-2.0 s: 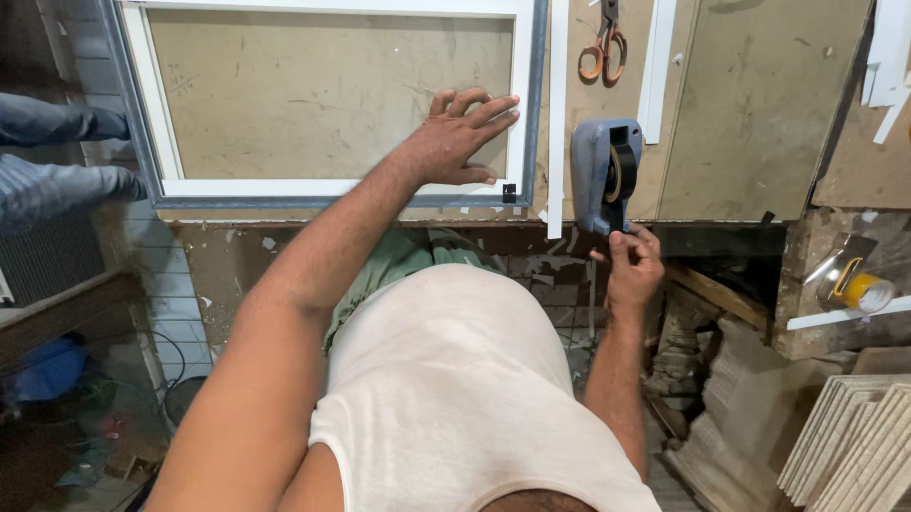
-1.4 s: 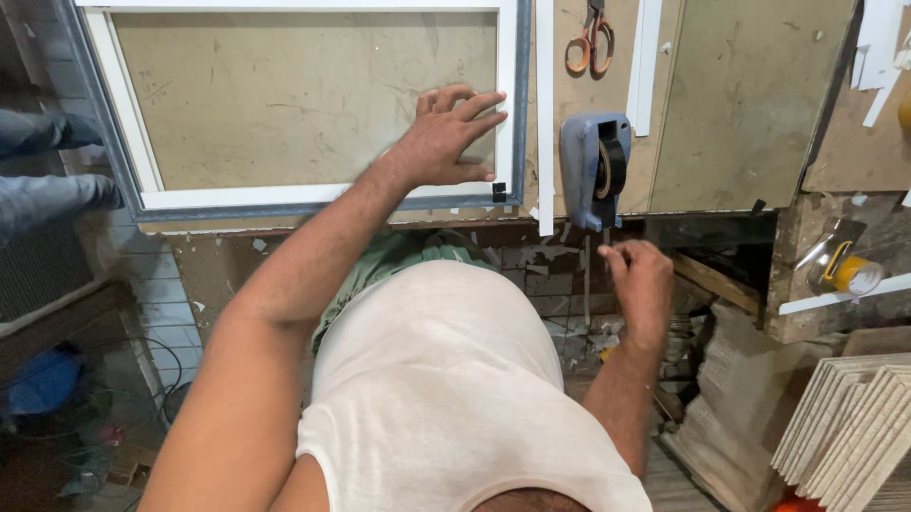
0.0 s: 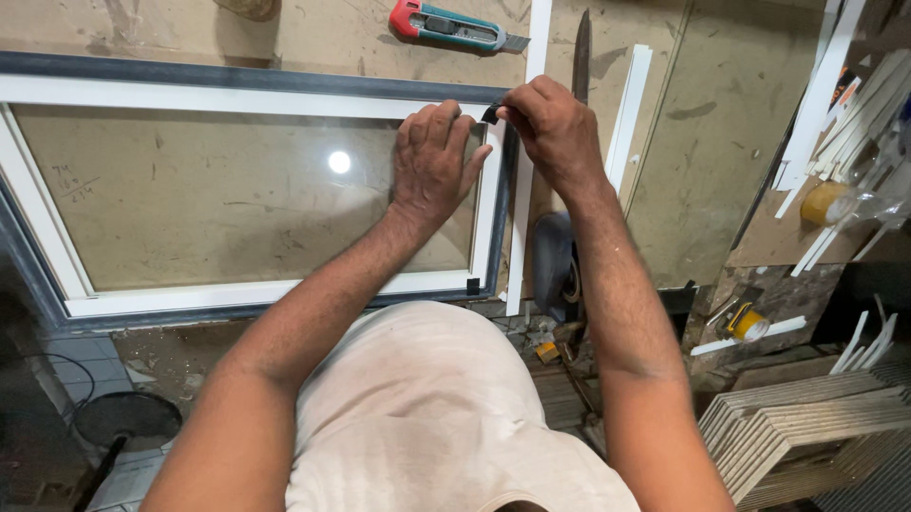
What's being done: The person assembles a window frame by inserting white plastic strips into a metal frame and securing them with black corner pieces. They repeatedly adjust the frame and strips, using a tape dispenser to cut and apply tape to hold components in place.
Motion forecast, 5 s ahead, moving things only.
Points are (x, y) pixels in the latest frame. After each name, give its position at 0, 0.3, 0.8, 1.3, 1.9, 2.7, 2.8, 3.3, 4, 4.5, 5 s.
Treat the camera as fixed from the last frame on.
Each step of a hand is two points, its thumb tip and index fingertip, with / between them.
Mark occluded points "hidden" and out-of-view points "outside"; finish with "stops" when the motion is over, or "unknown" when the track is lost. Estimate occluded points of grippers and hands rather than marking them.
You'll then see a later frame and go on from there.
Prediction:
black tape piece: (491, 114) (486, 113) (488, 83) stops
short white plastic strip: (628, 117) (628, 117) (628, 117) (637, 99) (617, 147) (343, 226) (324, 231) (215, 214) (55, 188) (45, 176) (25, 174)
black tape piece: hidden hidden hidden hidden hidden hidden hidden (567, 289) (491, 331) (315, 353) (227, 355)
left hand: (487, 150)/(467, 122) (484, 153)/(465, 121) (483, 154)/(485, 116) (496, 136)/(502, 83) (561, 239)/(554, 174) (329, 282)/(343, 274) (312, 286)/(325, 277) (198, 268)/(210, 250) (20, 249)/outside (22, 243)/outside (30, 266)/outside
right hand: (498, 108)/(510, 104) (483, 111)/(504, 105) (533, 111)/(569, 95) (608, 179)/(631, 180) (610, 266)/(603, 273) (570, 283)/(571, 279) (570, 283)/(570, 279) (565, 308)/(561, 312) (485, 330)/(486, 333) (289, 369)/(324, 346) (200, 368)/(219, 343)

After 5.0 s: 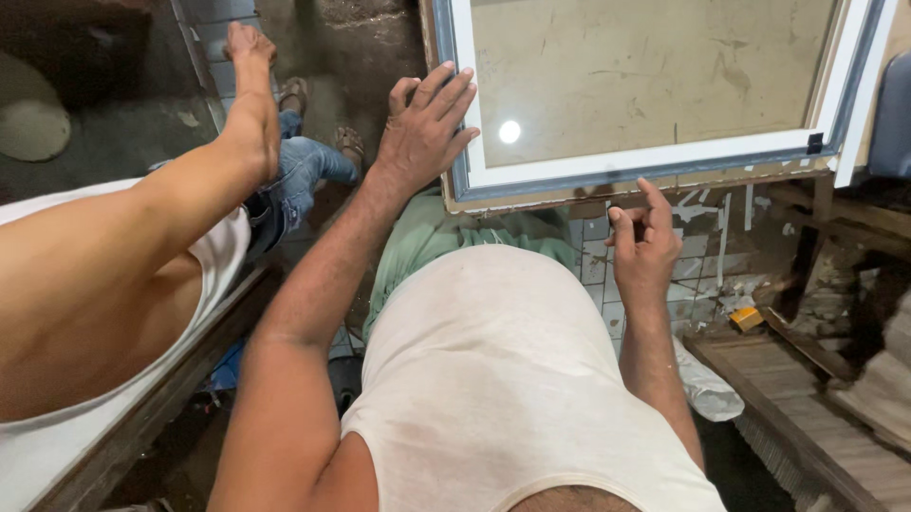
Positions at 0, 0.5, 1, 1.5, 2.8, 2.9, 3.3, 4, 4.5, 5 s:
black tape piece: (612, 213) (543, 194) (488, 180) (486, 170) stops
black tape piece: hidden hidden hidden hidden hidden hidden hidden outside (757, 109) (547, 19)
left hand: (473, 135)/(468, 90) (473, 149)/(466, 89) (479, 160)/(471, 86) (478, 154)/(466, 78) (519, 141)/(471, 120) (522, 145)/(473, 129) (532, 160)/(456, 167) (544, 132)/(497, 117) (743, 126)/(744, 79) (535, 26)/(527, 27)
right hand: (615, 210)/(639, 181) (542, 192)/(552, 162) (491, 176)/(508, 168) (483, 168)/(508, 161) outside outside outside outside (741, 141)/(754, 100) (547, 49)/outside

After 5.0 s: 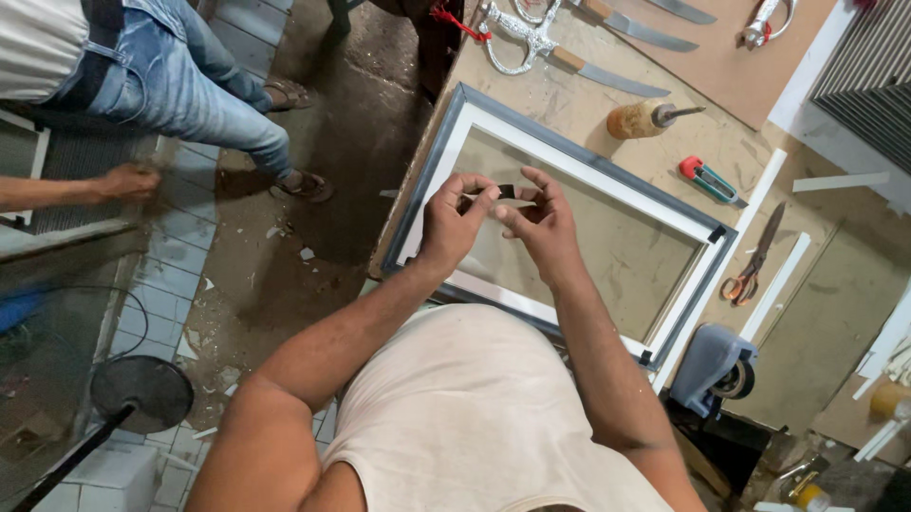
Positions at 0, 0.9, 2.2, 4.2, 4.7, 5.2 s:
black tape piece: (505, 191) (474, 108) stops
left hand: (495, 191)/(490, 187) (495, 182)/(478, 125) (489, 169)/(479, 124) (561, 353)/(547, 331) (609, 368)/(601, 317) (437, 236)/(415, 223)
right hand: (496, 211)/(523, 167) (472, 91)/(479, 87) (461, 124)/(480, 84) outside unknown

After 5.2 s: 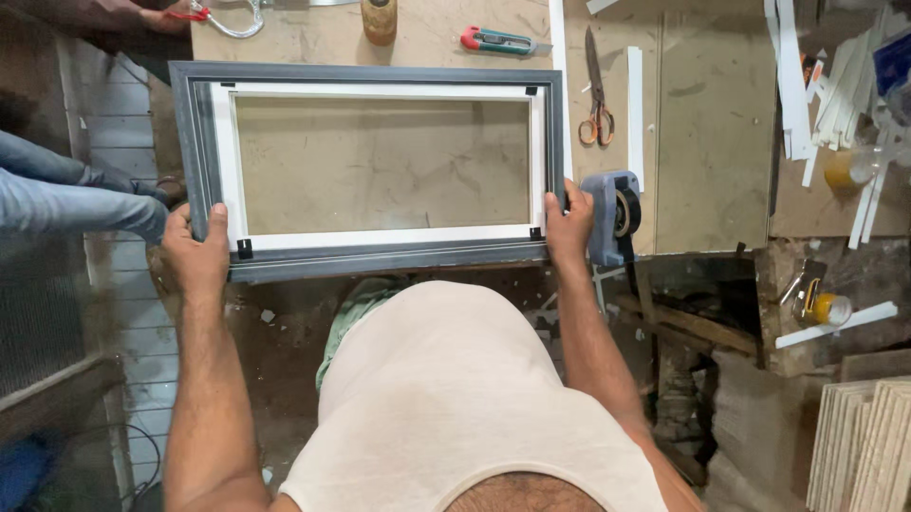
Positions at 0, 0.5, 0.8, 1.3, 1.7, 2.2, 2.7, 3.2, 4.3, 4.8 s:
grey rectangular frame: (376, 168) (378, 164) (379, 163) (392, 160) (392, 160) (392, 160) (392, 160) (392, 160) (392, 160) (386, 165)
clear glass pane: hidden hidden hidden hidden hidden hidden (705, 132) (480, 202) (390, 162) (386, 165)
left hand: (224, 200)/(203, 199) (243, 267)/(211, 231) (241, 265)/(216, 238) (260, 276)/(225, 266) (424, 369)/(385, 355) (426, 316)/(405, 311) (432, 233)/(426, 214) (266, 177)/(266, 155) (249, 200)/(218, 168) (231, 213)/(201, 184)
right hand: (548, 188)/(565, 168) (537, 248)/(555, 217) (543, 247)/(555, 227) (595, 262)/(617, 244) (699, 263)/(694, 271) (727, 274)/(719, 276) (832, 241)/(822, 230) (729, 256)/(733, 238) (542, 203)/(546, 180) (549, 219)/(564, 202)

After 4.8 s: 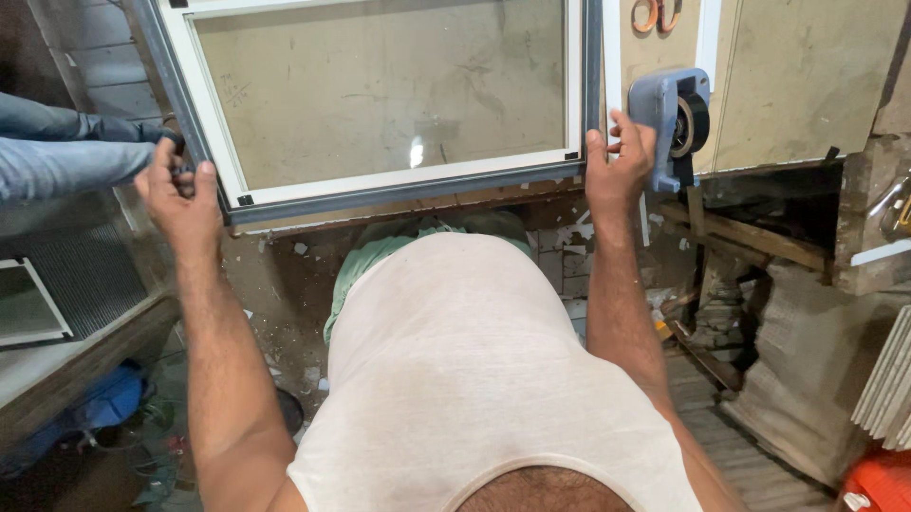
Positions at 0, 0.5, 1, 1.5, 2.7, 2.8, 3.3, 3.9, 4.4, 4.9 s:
left hand: (214, 165)/(171, 133) (225, 186)/(204, 174) (220, 217)/(193, 195) (213, 211)/(189, 193) (245, 216)/(182, 182) (252, 228)/(192, 182) (243, 223)/(205, 202) (271, 177)/(170, 129) (245, 42)/outside (248, 136)/(189, 97)
right hand: (590, 136)/(610, 112) (584, 154)/(601, 139) (598, 159)/(610, 141) (600, 158)/(608, 142) (566, 180)/(606, 145) (566, 186)/(594, 152) (578, 185)/(598, 160) (566, 183)/(590, 163) (551, 184)/(587, 162) (511, 20)/outside

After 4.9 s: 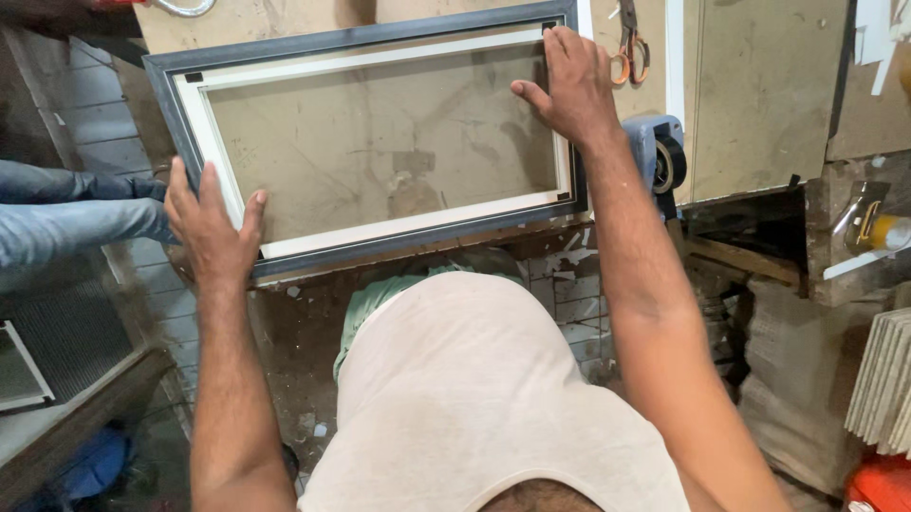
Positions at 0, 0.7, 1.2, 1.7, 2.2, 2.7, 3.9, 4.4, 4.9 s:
long white plastic strip: (585, 20) (585, 20) (601, 117) (613, 118) (452, 240) (413, 228) (405, 233) stops
long white plastic strip: hidden hidden hidden (592, 116) (592, 116) (592, 116) (561, 100) (410, 120) (362, 61)
left hand: (263, 198)/(208, 167) (259, 284)/(197, 225) (269, 283)/(194, 224) (305, 296)/(197, 228) (386, 264)/(373, 241) (299, 266)/(277, 248) (437, 240)/(425, 194) (257, 151)/(243, 138) (180, 82)/(158, 58)
right hand: (505, 87)/(545, 23) (553, 223)/(588, 184) (592, 215)/(605, 199) (614, 203)/(629, 204) (569, 224)/(569, 207) (559, 199)/(587, 183) (560, 225)/(571, 214) (605, 70)/(608, 57) outside

